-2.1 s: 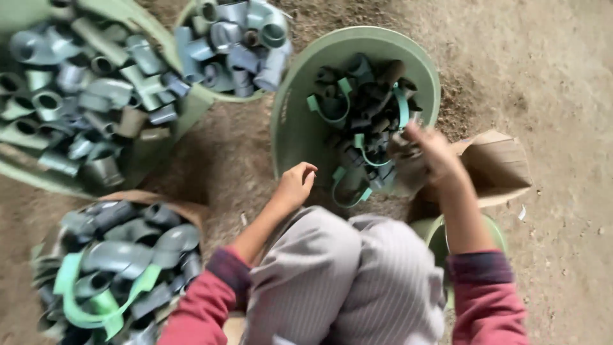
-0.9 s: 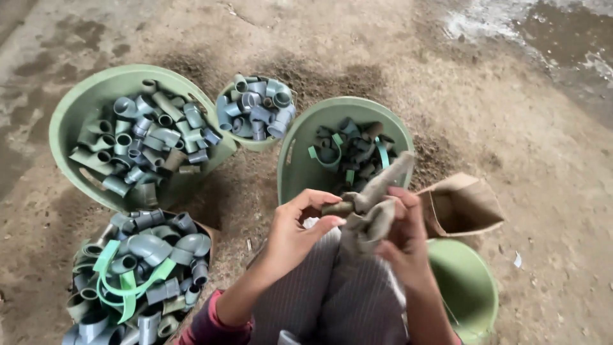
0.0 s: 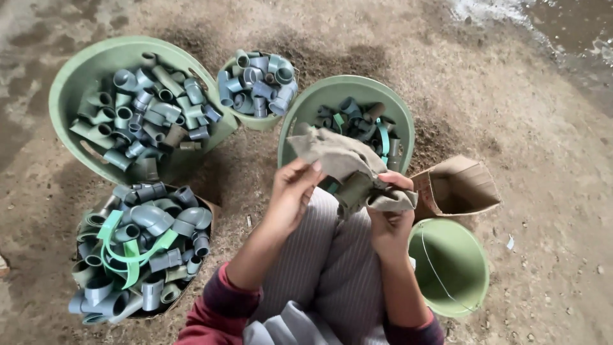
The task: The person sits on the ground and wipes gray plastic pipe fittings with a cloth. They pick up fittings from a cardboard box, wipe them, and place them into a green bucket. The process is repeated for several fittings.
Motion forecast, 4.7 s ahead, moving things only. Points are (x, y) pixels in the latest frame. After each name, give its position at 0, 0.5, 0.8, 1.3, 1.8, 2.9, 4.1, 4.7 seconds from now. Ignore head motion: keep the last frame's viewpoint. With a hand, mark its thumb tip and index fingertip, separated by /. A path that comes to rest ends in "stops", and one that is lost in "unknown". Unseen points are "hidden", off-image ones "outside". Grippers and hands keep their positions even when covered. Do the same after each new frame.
gray-beige wiping cloth: (345, 158) (341, 194) (339, 199) (325, 196) (334, 202) (308, 212) (322, 211) (332, 202)
olive-brown pipe coupling: (355, 192) (355, 189) (346, 185) (338, 194) (330, 203) (325, 194) (336, 203) (303, 198)
left hand: (318, 165)/(323, 160) (340, 202)/(333, 160) (334, 188)/(337, 172) (334, 191)/(329, 171) (335, 204)/(329, 186) (325, 211)/(320, 172) (323, 218)/(323, 187) (289, 200)/(311, 174)
right hand: (364, 199)/(373, 203) (365, 196)/(372, 201) (347, 203)/(350, 191) (342, 200)/(344, 191) (348, 196)/(347, 171) (323, 218)/(345, 191) (345, 219)/(351, 205) (363, 216)/(365, 210)

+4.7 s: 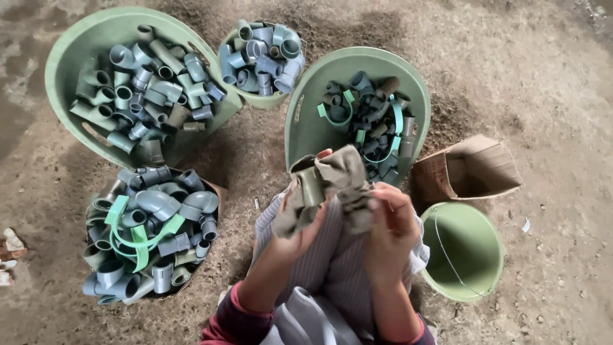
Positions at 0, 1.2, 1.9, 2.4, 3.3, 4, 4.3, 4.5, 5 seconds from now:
gray-beige wiping cloth: (340, 187) (346, 202) (336, 200) (333, 206) (338, 205) (337, 219) (332, 225) (349, 223) (349, 202)
olive-brown pipe coupling: (309, 182) (330, 192) hidden hidden (339, 188) (336, 200) (346, 209) (358, 202) (365, 212)
left hand: (294, 185)/(318, 156) (338, 224)/(342, 199) (337, 209)/(336, 201) (330, 197)/(335, 207) (328, 197)/(328, 181) (329, 217)/(317, 194) (337, 209)/(332, 211) (338, 220)/(337, 203) (332, 231)/(327, 186)
right hand: (373, 202)/(376, 196) (345, 217)/(360, 190) (352, 220)/(359, 190) (350, 221)/(344, 187) (365, 217)/(372, 201) (340, 238)/(352, 218) (367, 238)/(360, 217) (384, 206)/(371, 204) (396, 218)/(386, 219)

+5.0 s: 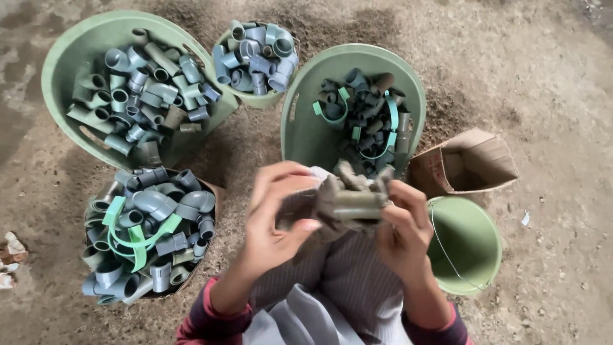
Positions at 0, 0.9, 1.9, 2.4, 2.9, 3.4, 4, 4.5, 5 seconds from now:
gray-beige wiping cloth: (340, 196) (344, 212) (226, 212) (170, 181) (186, 149) (341, 161) (369, 205) (385, 143) (317, 140)
olive-brown pipe coupling: (357, 206) (320, 192) (167, 194) (150, 177) (163, 177) stops
gray-green pipe coupling: hidden hidden hidden hidden hidden hidden (341, 145) (338, 120) (284, 149)
left hand: (319, 223)/(314, 179) (310, 200)/(312, 168) (166, 205)/(148, 186) (142, 185)/(150, 179) (192, 180)/(181, 147) (340, 136)/(342, 122) (344, 151)/(340, 138) (338, 128)/(337, 111) (292, 161)/(286, 130)
right hand: (387, 210)/(377, 212) (363, 204)/(362, 185) (164, 203)/(172, 179) (166, 189)/(164, 172) (184, 124)/(180, 113) (341, 159)/(333, 160) (386, 195)/(370, 196) (408, 148)/(378, 144) (333, 146)/(328, 133)

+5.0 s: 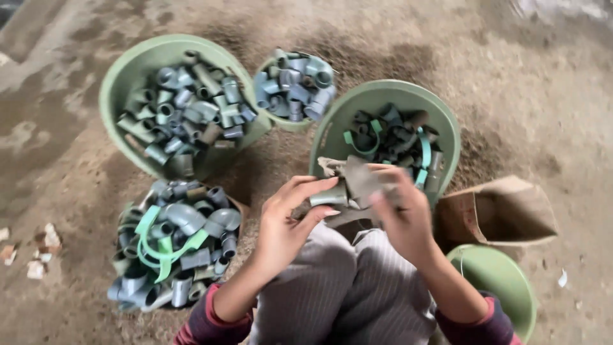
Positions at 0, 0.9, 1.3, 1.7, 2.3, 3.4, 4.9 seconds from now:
gray-beige wiping cloth: (359, 187) (271, 217) (263, 236) (235, 251) (245, 271) (194, 303) (321, 232)
gray-green pipe coupling: (329, 196) (269, 239) (270, 258) (232, 280) (245, 290) (204, 331) (310, 260)
left hand: (335, 208)/(334, 179) (251, 265)/(260, 223) (272, 270)/(275, 239) (203, 278)/(223, 251) (243, 316)/(229, 272) outside/(193, 306) (302, 278)/(293, 253)
right hand: (375, 194)/(371, 181) (283, 254)/(282, 214) (278, 250)/(274, 220) (249, 290)/(256, 283) (266, 274)/(262, 270) (208, 292)/(207, 298) (332, 266)/(338, 238)

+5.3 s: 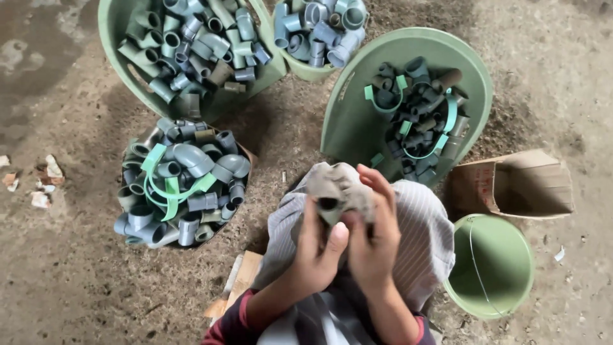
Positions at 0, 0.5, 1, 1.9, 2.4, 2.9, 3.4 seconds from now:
gray-beige wiping cloth: (345, 192) (324, 216) (306, 228) (316, 226) (327, 247) (319, 224) (318, 254)
gray-green pipe coupling: (329, 207) (317, 204) (300, 204) (304, 219) (307, 227) (300, 222) (282, 218)
left hand: (341, 227)/(320, 184) (301, 213)/(332, 181) (288, 204)/(300, 159) (299, 211)/(313, 169) (264, 211)/(309, 192) (249, 198)/(289, 200) (229, 202)/(289, 210)
right hand: (352, 206)/(350, 190) (327, 227)/(338, 222) (304, 240)/(307, 226) (329, 223)/(331, 210) (323, 232)/(327, 238) (325, 236)/(324, 209) (354, 254)/(341, 239)

